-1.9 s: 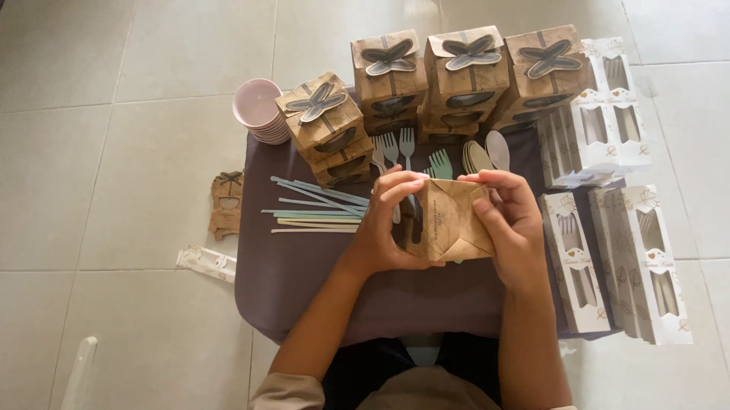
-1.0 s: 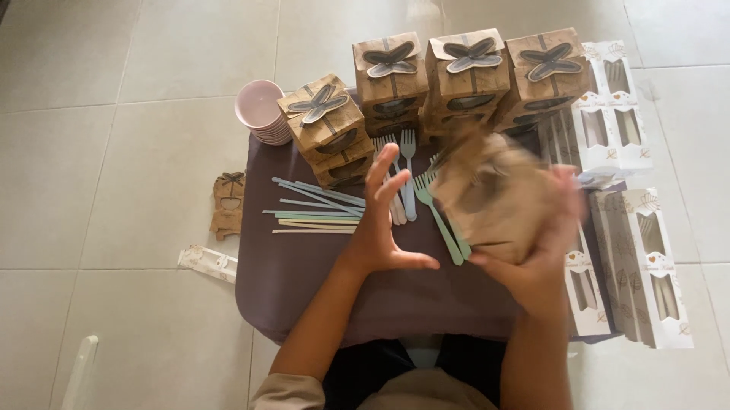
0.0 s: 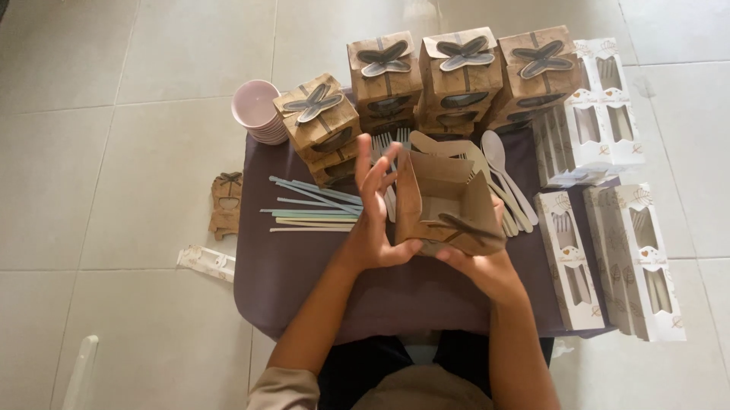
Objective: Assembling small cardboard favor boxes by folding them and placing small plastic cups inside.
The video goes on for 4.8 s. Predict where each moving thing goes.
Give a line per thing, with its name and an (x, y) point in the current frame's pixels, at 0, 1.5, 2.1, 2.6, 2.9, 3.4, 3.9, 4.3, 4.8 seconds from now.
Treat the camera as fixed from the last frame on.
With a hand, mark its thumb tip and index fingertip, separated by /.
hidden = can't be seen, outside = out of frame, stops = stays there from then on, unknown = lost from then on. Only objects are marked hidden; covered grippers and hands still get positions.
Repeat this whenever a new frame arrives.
brown cardboard favor box with bow: (447, 205) (402, 242) (418, 256) (411, 244) (422, 247) (437, 273) (424, 251) (410, 247) (410, 247)
left hand: (427, 247)/(383, 154) (375, 247)/(331, 203) (384, 248)/(398, 215) (376, 234)/(417, 225) (384, 233)/(425, 226) (412, 261)/(440, 252) (378, 251)/(367, 216) (239, 153)/(218, 129) (272, 118)/(269, 126)
right hand: (438, 253)/(475, 193) (470, 230)/(475, 202) (453, 242)/(461, 229) (429, 294)/(428, 267) (455, 274)/(448, 254) (446, 237)/(445, 243) (454, 239)/(467, 215) (476, 237)/(492, 214) (496, 245)/(508, 224)

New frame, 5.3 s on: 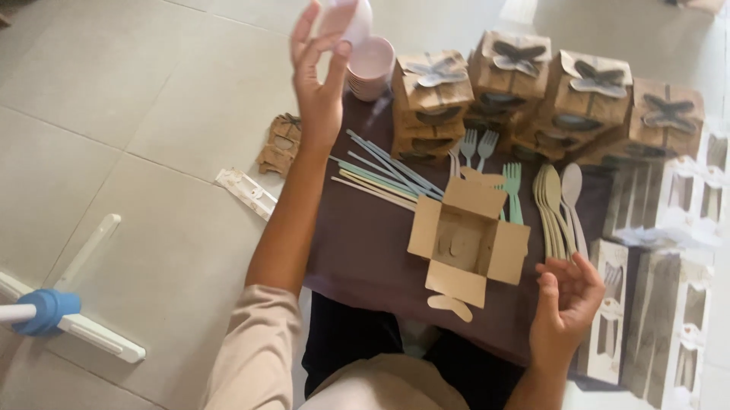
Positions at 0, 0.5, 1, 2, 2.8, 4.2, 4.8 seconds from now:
brown cardboard favor box with bow: (465, 239) (465, 239) (465, 239) (492, 230) (499, 198) (502, 197) (495, 200)
small pink plastic cup: (346, 19) (479, 225) (472, 236) (500, 225) hidden hidden hidden
left hand: (347, 48)/(350, 43) (465, 236)/(462, 246) (432, 282)/(447, 190) (466, 262)/(428, 166) (482, 218)/(467, 158) (480, 216)/(467, 161) (481, 214)/(469, 164)
right hand: (551, 276)/(576, 259) (559, 285)/(584, 269) (542, 288)/(551, 261) (501, 279)/(528, 236) (493, 248)/(502, 220) (513, 225)/(547, 204) (473, 229)/(487, 210)

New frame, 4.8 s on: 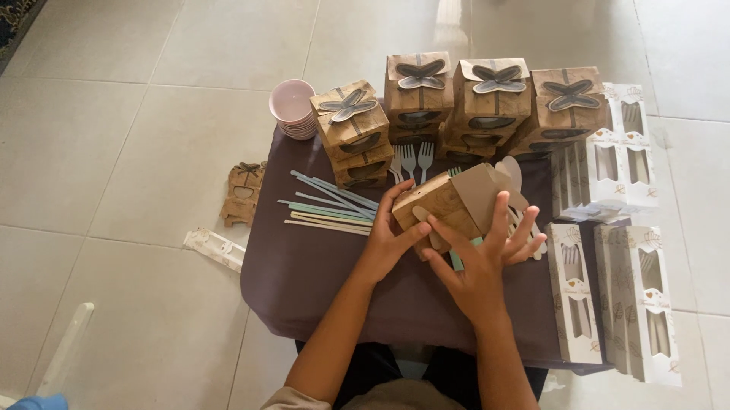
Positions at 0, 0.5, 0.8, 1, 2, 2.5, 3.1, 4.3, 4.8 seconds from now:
brown cardboard favor box with bow: (439, 211) (438, 220) (441, 221) (445, 229) (449, 257) stops
left hand: (427, 228)/(409, 181) (430, 227)/(415, 185) (432, 226)/(421, 188) (434, 233)/(428, 190) (440, 257)/(435, 259) (437, 253)/(436, 253) (432, 249)/(431, 250) (445, 254)/(434, 236) (435, 250)/(429, 230)
right hand: (427, 243)/(435, 222) (450, 240)/(455, 225) (449, 241)/(451, 218) (445, 247)/(453, 223) (456, 262)/(453, 260) (451, 256)/(445, 250) (459, 258)/(455, 257) (451, 266)/(456, 265) (446, 247)/(451, 254)

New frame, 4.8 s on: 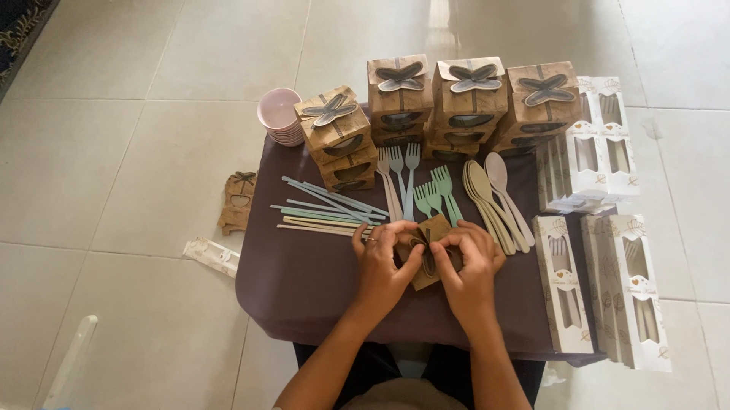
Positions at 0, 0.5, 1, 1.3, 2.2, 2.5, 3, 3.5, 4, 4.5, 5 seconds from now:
brown cardboard favor box with bow: (431, 251) (432, 253) (433, 253) (452, 222) (426, 188) (424, 195) (421, 186) (443, 182) (414, 180) (426, 185) (464, 172)
left hand: (422, 246)/(416, 227) (424, 249)/(418, 231) (417, 244)/(421, 229) (428, 236)/(428, 206) (426, 216)/(397, 154) (426, 220)/(407, 171) (416, 209)/(397, 164) (352, 184)/(410, 137) (397, 179)/(404, 135) (417, 182)/(412, 144) (401, 179)/(410, 140)
right hand: (434, 242)/(439, 249) (442, 248)/(445, 257) (413, 293)/(436, 257) (447, 265)/(477, 216) (430, 228)/(451, 153) (437, 227)/(460, 168) (431, 213)/(451, 159) (436, 200)/(474, 166) (454, 191)/(433, 178) (442, 187)/(455, 142) (500, 171)/(500, 134)

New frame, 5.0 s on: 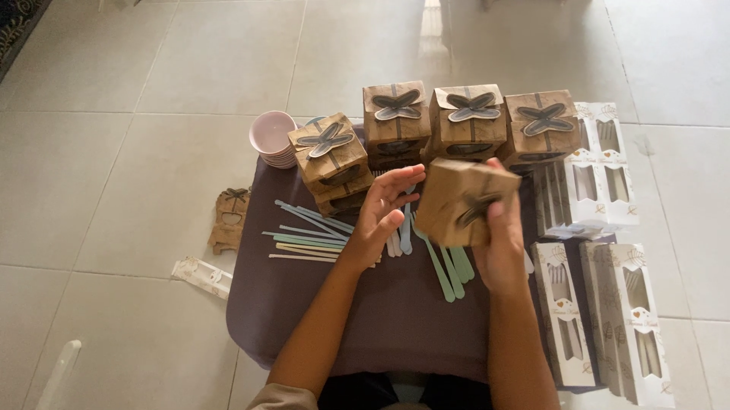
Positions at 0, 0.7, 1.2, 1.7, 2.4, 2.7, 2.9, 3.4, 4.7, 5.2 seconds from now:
brown cardboard favor box with bow: (464, 203) (440, 219) (430, 217) (456, 206) (479, 199) (442, 206) (443, 205) (446, 206) (449, 212) (441, 213)
left hand: (400, 215)/(409, 170) (389, 225)/(410, 164) (419, 212)/(414, 170) (442, 259)/(423, 170) (439, 261)/(437, 178) (429, 218)/(408, 159) (428, 216)/(411, 159) (429, 218)/(411, 160) (388, 212)/(423, 170) (421, 252)/(412, 168)
right hand: (502, 204)/(500, 163) (471, 213)/(457, 174) (462, 209)/(456, 171) (493, 204)/(497, 165) (524, 205)/(525, 167) (474, 218)/(486, 161) (471, 210)/(482, 162) (469, 206)/(483, 164) (441, 266)/(502, 166) (436, 267)/(480, 171)

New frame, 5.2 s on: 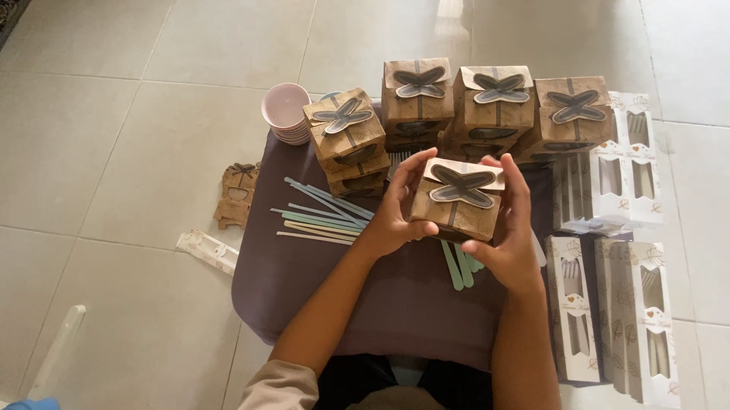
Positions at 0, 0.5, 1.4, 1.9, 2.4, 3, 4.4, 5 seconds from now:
brown cardboard favor box with bow: (459, 199) (459, 203) (520, 197) (526, 204) (519, 201) stops
flat brown cardboard box blank: (236, 195) (236, 195) (236, 195) (236, 195) (236, 195) (236, 195) (252, 189) (131, 220)
left hand: (437, 239)/(432, 151) (442, 234)/(431, 150) (430, 232)/(445, 164) (442, 227)/(455, 177) (453, 246)/(460, 226) (178, 221)/(172, 207) (252, 201)/(209, 189) (131, 250)/(121, 248)
right hand: (452, 254)/(505, 158) (454, 254)/(499, 163) (504, 255)/(530, 170) (506, 245)/(535, 186) (421, 291)/(430, 272) (435, 283)/(441, 266) (444, 275)/(453, 266) (422, 295)/(424, 274)

